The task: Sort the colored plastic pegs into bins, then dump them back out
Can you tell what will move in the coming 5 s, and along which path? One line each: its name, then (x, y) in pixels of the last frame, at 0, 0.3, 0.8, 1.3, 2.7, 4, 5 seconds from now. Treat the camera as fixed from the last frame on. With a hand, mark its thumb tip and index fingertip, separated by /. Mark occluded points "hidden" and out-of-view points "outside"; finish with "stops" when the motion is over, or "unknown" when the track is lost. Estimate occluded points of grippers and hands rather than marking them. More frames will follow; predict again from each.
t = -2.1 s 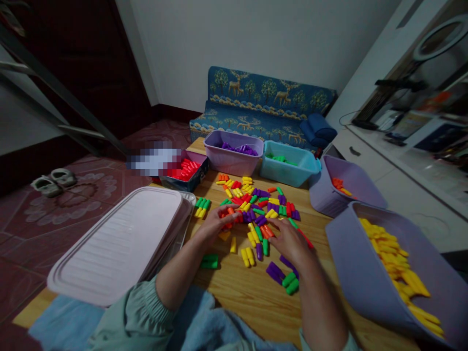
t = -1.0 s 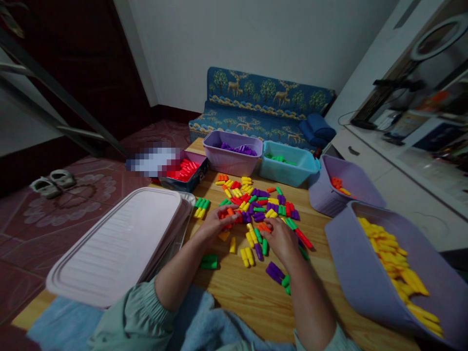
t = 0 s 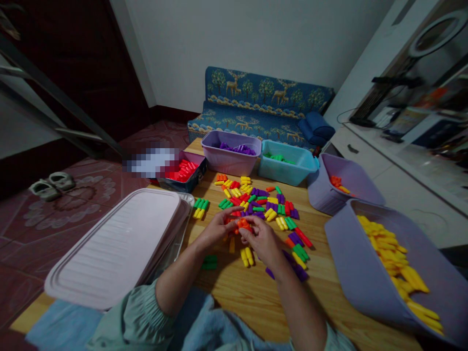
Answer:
bunch of orange pegs: (244, 224) (246, 221) (246, 226) (249, 228) (252, 230) (340, 179) (338, 181)
left hand: (245, 222)/(245, 209) (243, 218)/(244, 207) (245, 218)/(238, 220) (243, 210)/(241, 210) (247, 220)/(250, 217) (323, 184)/(317, 174) (233, 206)/(236, 201)
right hand: (240, 229)/(241, 221) (245, 224)/(249, 217) (239, 230)/(241, 221) (245, 223)/(244, 216) (252, 221)/(252, 216) (354, 172)/(332, 168) (252, 238)/(250, 222)

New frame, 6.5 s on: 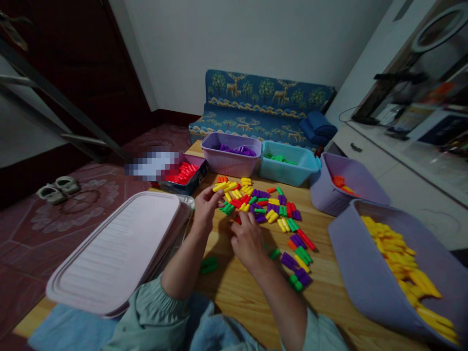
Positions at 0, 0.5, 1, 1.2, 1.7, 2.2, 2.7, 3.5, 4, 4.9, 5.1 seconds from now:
joined yellow pegs: (224, 187) (208, 173) (215, 178) (215, 188) (242, 211) (238, 211) (229, 205) hidden hidden hidden hidden
joined green and yellow pegs: (201, 210) (201, 210) (209, 215) (238, 215) (261, 216) (260, 217) (268, 215) hidden hidden hidden hidden
bunch of green pegs: hidden hidden hidden hidden hidden hidden hidden hidden (278, 213) (265, 217) (265, 219)
left hand: (224, 191)/(223, 189) (207, 179)/(207, 176) (213, 182)/(212, 180) (221, 188)/(220, 189) (256, 213)/(251, 207) (252, 212)/(246, 210) (240, 204)/(237, 195) (231, 216)/(231, 205) (243, 203)/(241, 208) (253, 213)/(255, 204) (248, 217)/(253, 199)
right hand: (230, 237)/(226, 233) (211, 224)/(208, 217) (205, 224)/(208, 209) (234, 214)/(237, 202) (271, 209)/(264, 206) (262, 216)/(261, 210) (265, 216)/(266, 204) (291, 230)/(288, 219) (274, 213)/(277, 210) (267, 213)/(264, 211) (268, 213)/(264, 212)

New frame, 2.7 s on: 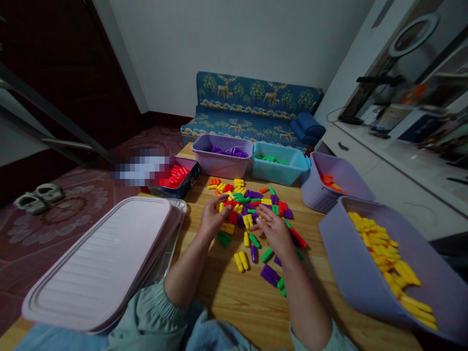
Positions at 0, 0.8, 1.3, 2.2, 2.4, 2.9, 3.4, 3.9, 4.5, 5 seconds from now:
bunch of green pegs: hidden hidden (269, 213) (257, 217) (257, 219) (258, 225) (271, 222) (269, 223) (257, 239) (257, 238)
left hand: (232, 205)/(230, 197) (224, 218)/(224, 207) (235, 204)/(233, 209) (245, 214)/(247, 205) (240, 219)/(245, 200) (252, 223)/(255, 207) (247, 216)/(250, 213) (244, 214)/(245, 206) (225, 240)/(234, 229) (223, 242)/(232, 231)
right hand: (257, 217)/(258, 204) (283, 229)/(281, 218) (266, 213)/(269, 210) (258, 213)/(256, 211) (259, 213)/(256, 212) (250, 218)/(251, 217) (263, 213)/(262, 212) (259, 222)/(261, 219) (257, 248)/(253, 235) (255, 247)/(254, 232)

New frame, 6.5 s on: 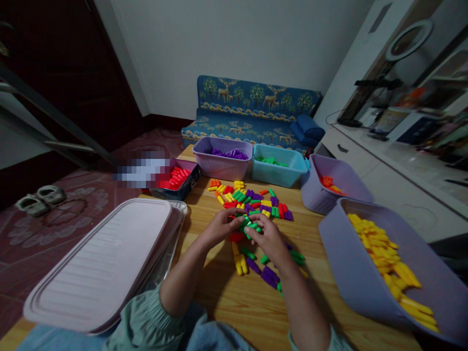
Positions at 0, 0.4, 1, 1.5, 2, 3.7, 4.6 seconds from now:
bunch of green pegs: (251, 227) (251, 228) (249, 222) (246, 217) (251, 222) (270, 159) (272, 161)
left hand: (247, 219)/(248, 214) (249, 222)/(251, 218) (249, 225)/(249, 214) (249, 224)/(246, 207) (249, 221)/(246, 216) (273, 149)/(272, 147) (245, 188)/(242, 187)
right hand: (246, 227)/(247, 220) (247, 224)/(244, 219) (255, 216)/(254, 213) (244, 223)/(245, 205) (244, 226)/(248, 211) (273, 159)/(278, 157) (254, 198)/(250, 193)

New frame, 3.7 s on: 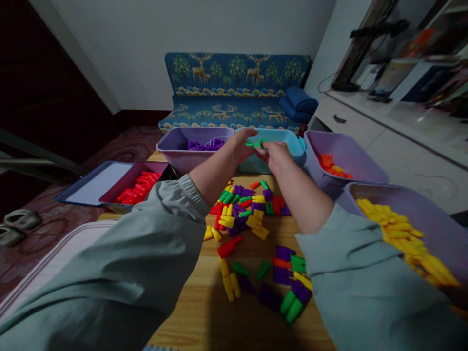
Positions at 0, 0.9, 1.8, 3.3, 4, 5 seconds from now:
bunch of green pegs: hidden (222, 209) (228, 219) (219, 218) (211, 214) (212, 216)
left hand: (257, 132)/(255, 130) (229, 187)/(226, 185) (222, 226)/(229, 213) (222, 220)/(231, 208) (207, 206)/(216, 198) (207, 206)/(218, 200)
right hand: (259, 145)/(264, 141) (242, 197)/(237, 191) (238, 225)/(233, 214) (227, 226)/(225, 212) (243, 230)/(238, 216) (239, 245)/(229, 233)

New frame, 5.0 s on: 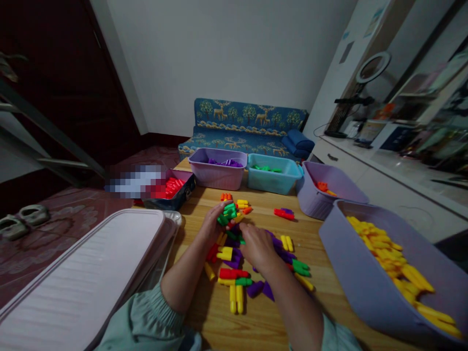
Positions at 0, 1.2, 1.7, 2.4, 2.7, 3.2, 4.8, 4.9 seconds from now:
bunch of green pegs: (227, 214) (231, 215) (245, 214) (248, 220) (249, 216) (244, 220) (273, 174) (277, 168)
left hand: (226, 203)/(234, 202) (230, 204)/(237, 203) (239, 206)/(248, 203) (247, 218)/(252, 205) (250, 221)/(252, 206) (246, 217)/(247, 203) (278, 172)/(274, 166) (281, 160)/(276, 157)
right hand: (247, 242)/(239, 233) (249, 223)/(246, 221) (242, 224)/(250, 205) (242, 225)/(246, 216) (244, 219)/(249, 210) (237, 224)/(239, 214) (271, 173)/(273, 173) (275, 163)/(279, 163)

